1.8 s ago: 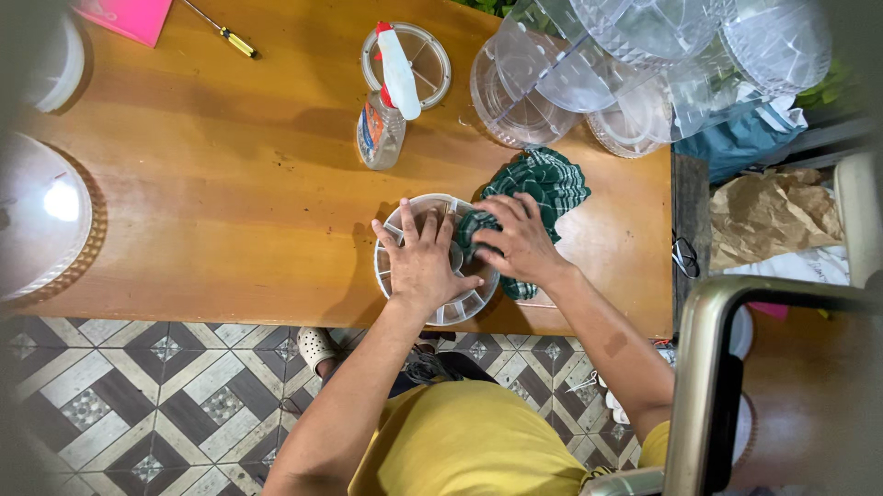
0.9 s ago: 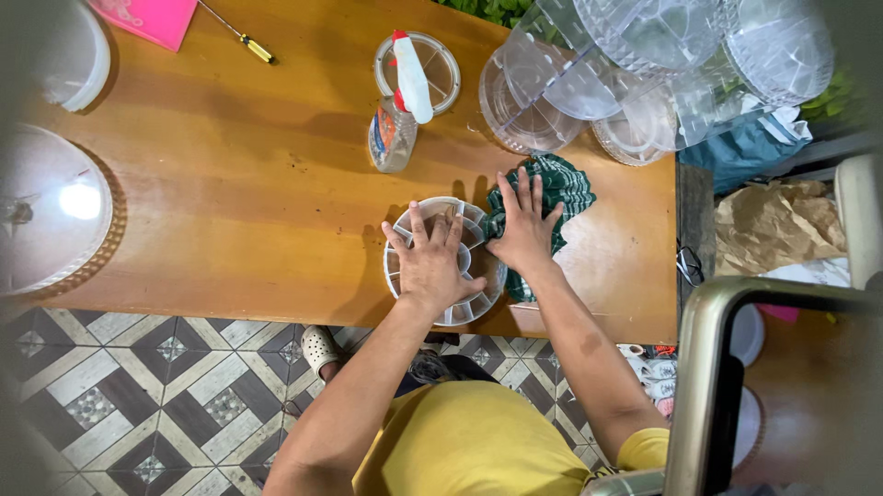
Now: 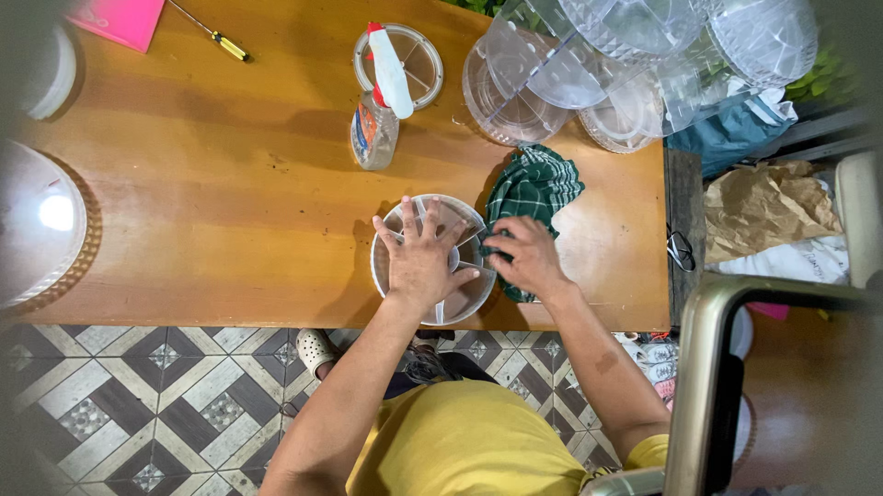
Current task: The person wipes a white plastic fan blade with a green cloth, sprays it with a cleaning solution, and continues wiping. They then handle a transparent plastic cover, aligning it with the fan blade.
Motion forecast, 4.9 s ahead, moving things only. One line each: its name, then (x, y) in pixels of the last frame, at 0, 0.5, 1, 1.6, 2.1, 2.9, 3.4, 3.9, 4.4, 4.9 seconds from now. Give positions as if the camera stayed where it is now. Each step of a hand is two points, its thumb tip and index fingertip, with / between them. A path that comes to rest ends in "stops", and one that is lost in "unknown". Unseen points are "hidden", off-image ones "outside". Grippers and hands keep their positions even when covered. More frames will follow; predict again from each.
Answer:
left hand: (474, 277)/(461, 224) (470, 275)/(464, 234) (469, 268)/(462, 235) (468, 271)/(460, 240) (468, 269)/(463, 238) (467, 269)/(457, 240) (471, 270)/(457, 243) (468, 268)/(458, 238) (470, 268)/(462, 234) (446, 278)/(450, 246)
right hand: (502, 253)/(500, 246) (492, 257)/(486, 244) (500, 257)/(491, 243) (504, 281)/(493, 269) (501, 286)/(489, 270) (511, 280)/(494, 264) (503, 278)/(490, 266) (503, 279)/(498, 266) (500, 280)/(494, 267) (481, 265)/(474, 255)

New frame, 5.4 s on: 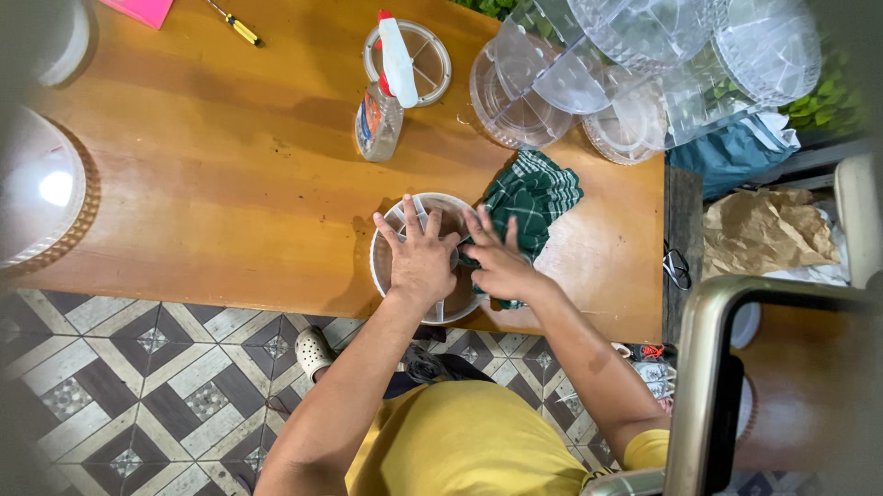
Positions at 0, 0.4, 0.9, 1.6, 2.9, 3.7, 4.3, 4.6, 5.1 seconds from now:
right hand: (484, 274)/(465, 256) (484, 276)/(471, 267) (492, 271)/(489, 261) (481, 275)/(473, 269) (481, 280)/(483, 258) (478, 282)/(478, 256) (497, 264)/(501, 258) (495, 267)/(503, 266) (500, 262)/(499, 261)

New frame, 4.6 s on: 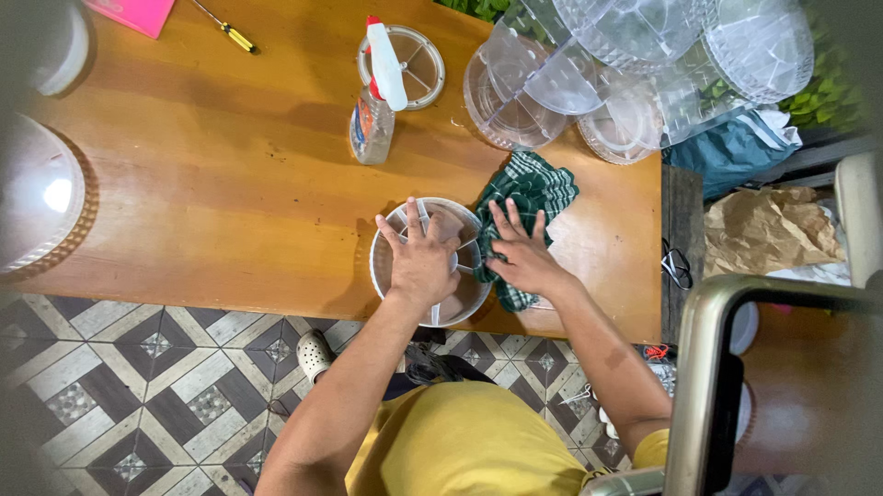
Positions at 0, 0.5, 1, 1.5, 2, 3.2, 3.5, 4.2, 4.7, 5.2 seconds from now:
left hand: (451, 277)/(450, 247) (448, 277)/(453, 246) (471, 282)/(433, 214) (469, 287)/(439, 216) (472, 292)/(445, 217) (448, 292)/(435, 253) (448, 295)/(436, 251) (447, 288)/(432, 250) (447, 285)/(437, 251) (451, 292)/(433, 248)
right hand: (492, 266)/(501, 265) (498, 261)/(497, 260) (480, 233)/(481, 220) (468, 254)/(467, 250) (478, 268)/(475, 256) (468, 287)/(445, 277) (474, 284)/(455, 285) (468, 285)/(463, 276) (469, 288)/(447, 280) (485, 265)/(458, 251)

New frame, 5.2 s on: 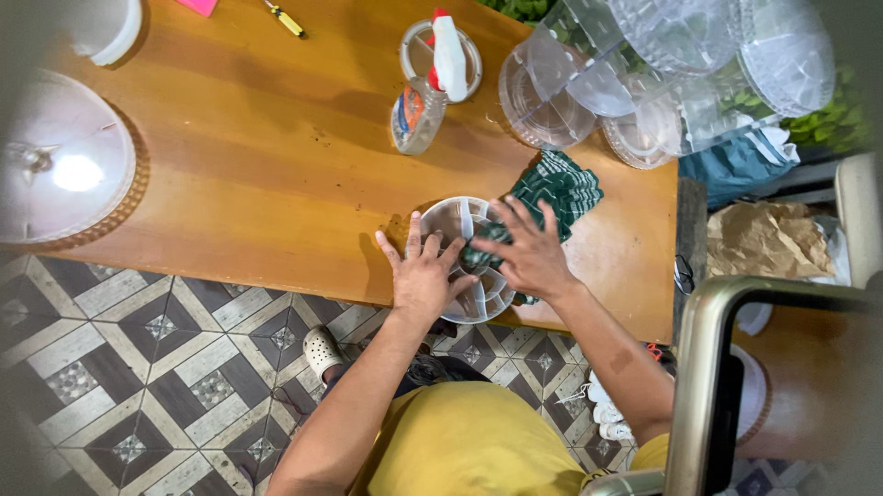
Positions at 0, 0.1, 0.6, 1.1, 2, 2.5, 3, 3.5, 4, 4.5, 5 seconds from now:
green checked cloth: (549, 203) (549, 201) (547, 204) (548, 203) (552, 214) (558, 222) (555, 213) (543, 202) stops
left hand: (475, 284)/(459, 240) (472, 283)/(458, 242) (464, 275)/(458, 242) (447, 272)/(459, 240) (465, 281)/(460, 240) (464, 285)/(459, 244) (460, 276)/(458, 245) (458, 286)/(455, 244) stops
right hand: (509, 260)/(483, 244) (506, 245)/(500, 225) (473, 268)/(469, 255) (483, 280)/(484, 272) (509, 258)/(488, 253) (498, 258)/(484, 257) (488, 274)/(479, 261) (487, 271)/(487, 270) (485, 269)/(485, 260) (493, 275)/(472, 269) (489, 250)/(473, 248)

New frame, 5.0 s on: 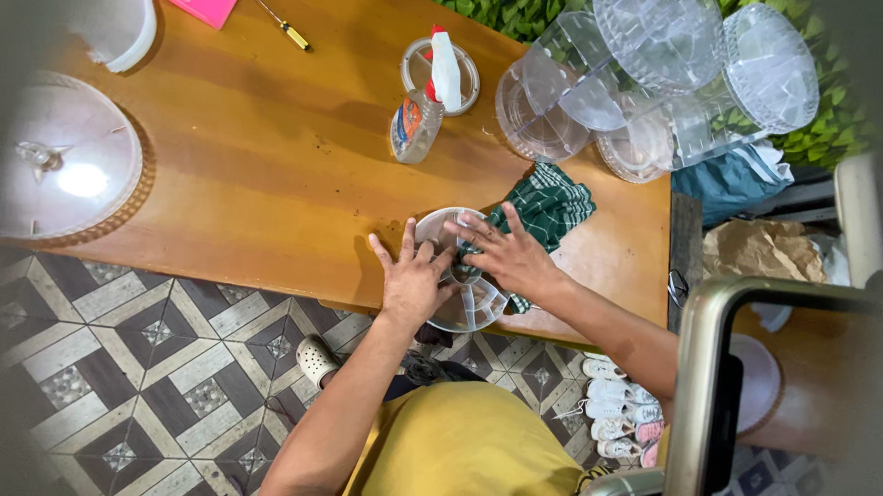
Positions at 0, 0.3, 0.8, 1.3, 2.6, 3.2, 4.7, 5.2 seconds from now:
left hand: (455, 293)/(452, 250) (452, 293)/(453, 254) (478, 303)/(444, 248) (468, 302)/(452, 242) (463, 299)/(450, 244) (461, 299)/(448, 247) (462, 288)/(446, 239) (450, 289)/(449, 234)
right hand: (485, 256)/(469, 254) (488, 272)/(468, 268) (498, 280)/(473, 279) (485, 262)/(472, 254) (479, 292)/(456, 288) (485, 291)/(468, 280) (476, 275)/(475, 269) (488, 290)/(466, 291)

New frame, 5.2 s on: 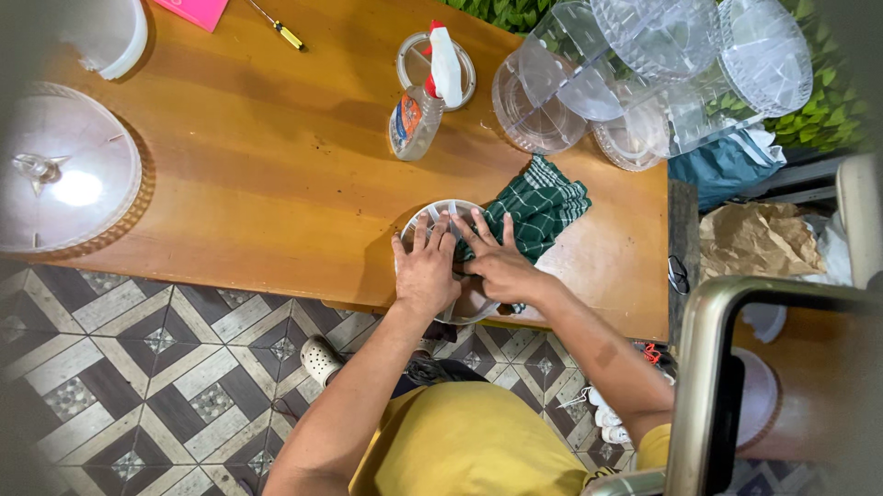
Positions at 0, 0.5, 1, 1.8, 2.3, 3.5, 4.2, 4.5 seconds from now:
round translucent divided plastic tray: (453, 262) (455, 267) (450, 261) (450, 253) (430, 258) (341, 203) (406, 184) (374, 202)
green checked cloth: (538, 208) (538, 216) (541, 207) (547, 216) (490, 230) (496, 217) stops
spray bottle with red and white trigger: (422, 106) (422, 106) (422, 106) (422, 106) (422, 106) (464, 128) (523, 247) (498, 167)
left hand: (450, 282)/(448, 226) (448, 286)/(457, 239) (464, 283)/(448, 233) (454, 264)/(473, 237) (412, 264)/(420, 242) (317, 191)/(338, 180) (391, 160)/(409, 163) (356, 187)/(373, 180)
right hand: (488, 281)/(467, 283) (496, 279)/(479, 276) (480, 274)/(481, 265) (542, 227)/(555, 209) (451, 220)/(437, 196) (496, 128)/(514, 73) (534, 251)/(517, 212) (520, 166)/(525, 105)

